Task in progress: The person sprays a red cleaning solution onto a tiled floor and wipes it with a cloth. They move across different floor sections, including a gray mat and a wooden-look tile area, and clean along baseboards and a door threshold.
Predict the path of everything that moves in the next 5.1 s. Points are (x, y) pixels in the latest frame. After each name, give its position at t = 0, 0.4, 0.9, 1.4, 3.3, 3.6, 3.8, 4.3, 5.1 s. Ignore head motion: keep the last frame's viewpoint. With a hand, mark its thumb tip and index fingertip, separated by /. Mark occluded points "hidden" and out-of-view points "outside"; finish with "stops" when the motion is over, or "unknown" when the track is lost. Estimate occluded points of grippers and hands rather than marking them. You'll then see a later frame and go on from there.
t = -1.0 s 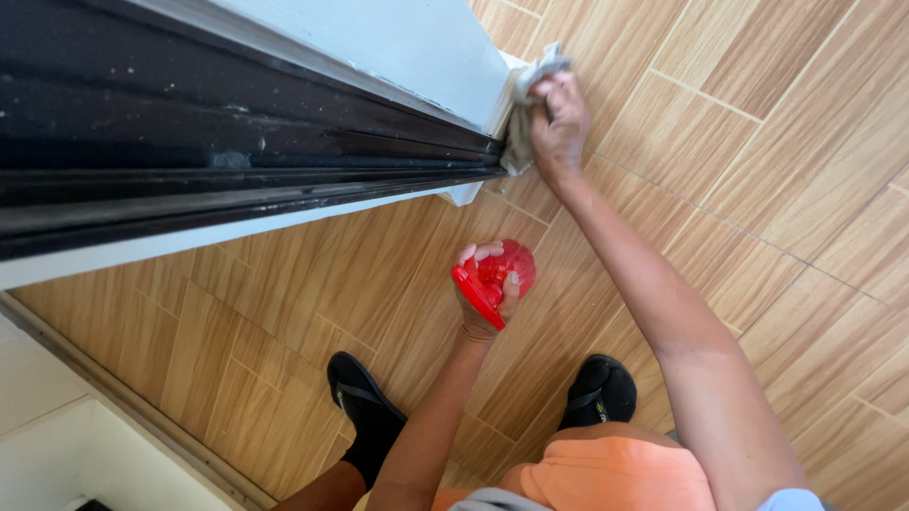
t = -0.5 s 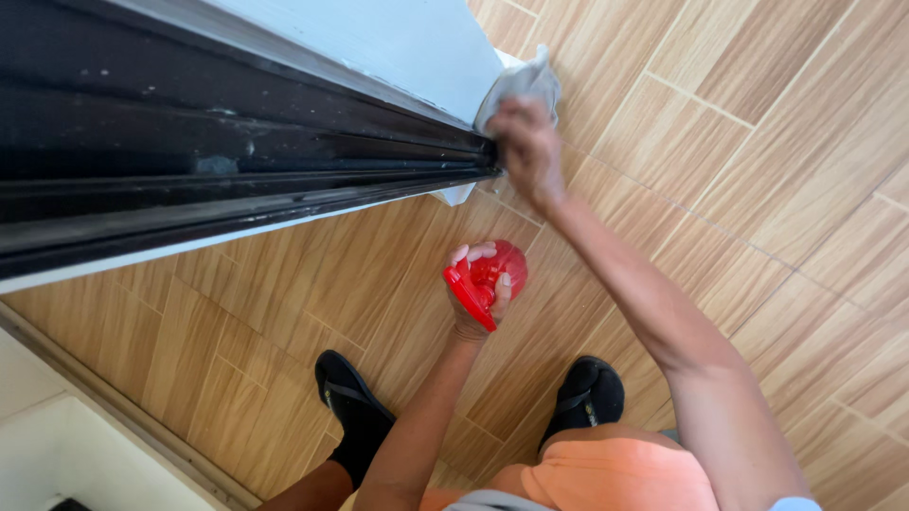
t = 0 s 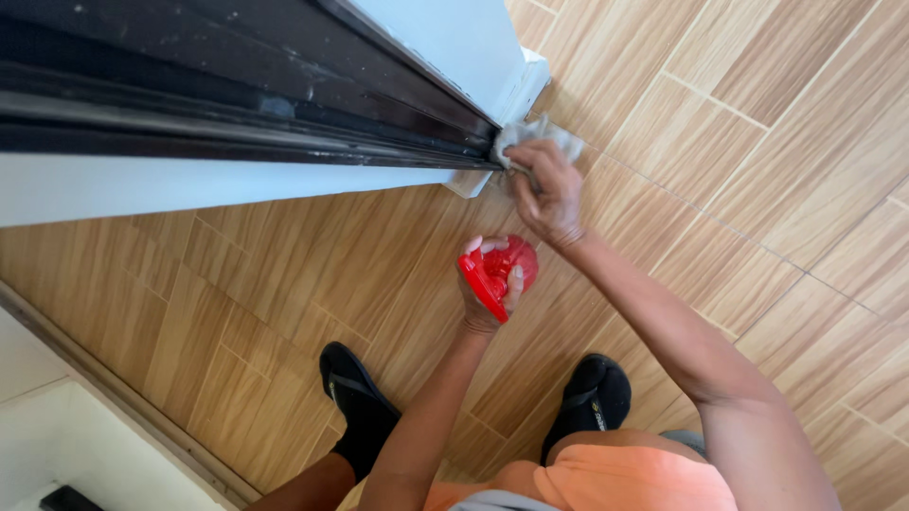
red spray bottle: (497, 275) (496, 271) (496, 270) (498, 269) (517, 246) (518, 253) (516, 256) (475, 276) (449, 271)
gray cleaning cloth: (534, 145) (545, 152) (525, 151) (515, 133) hidden outside (518, 150) (503, 171) (475, 181)
left hand: (519, 270)/(481, 239) (515, 265)/(476, 236) (517, 262)/(479, 232) (518, 264)/(479, 234) (544, 237)/(506, 204) (541, 238)/(500, 209) (538, 240)/(498, 213) (498, 266)/(466, 239) (469, 258)/(436, 235)
right hand: (528, 156)/(527, 146) (517, 151)/(515, 141) (518, 154)/(508, 136) (513, 149)/(491, 133) unknown

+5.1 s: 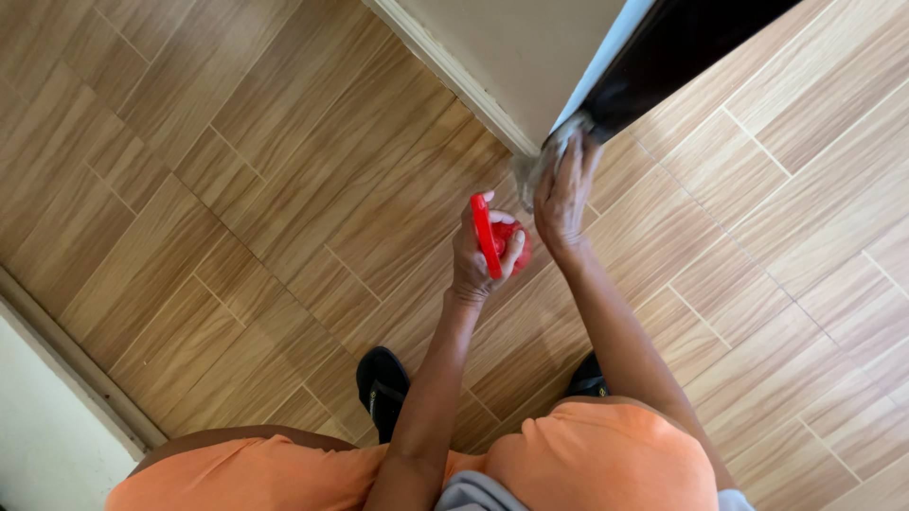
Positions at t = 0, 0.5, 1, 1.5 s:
red spray bottle: (497, 240) (502, 240) (531, 242) (524, 258)
gray cleaning cloth: (547, 159) (553, 161) (609, 139) (616, 129)
left hand: (519, 232)/(495, 202) (522, 232)/(497, 202) (550, 237)/(532, 205) (538, 255)/(520, 219)
right hand: (558, 155)/(577, 122) (556, 149)/(572, 123) (622, 87)/(622, 67) (641, 97)/(649, 86)

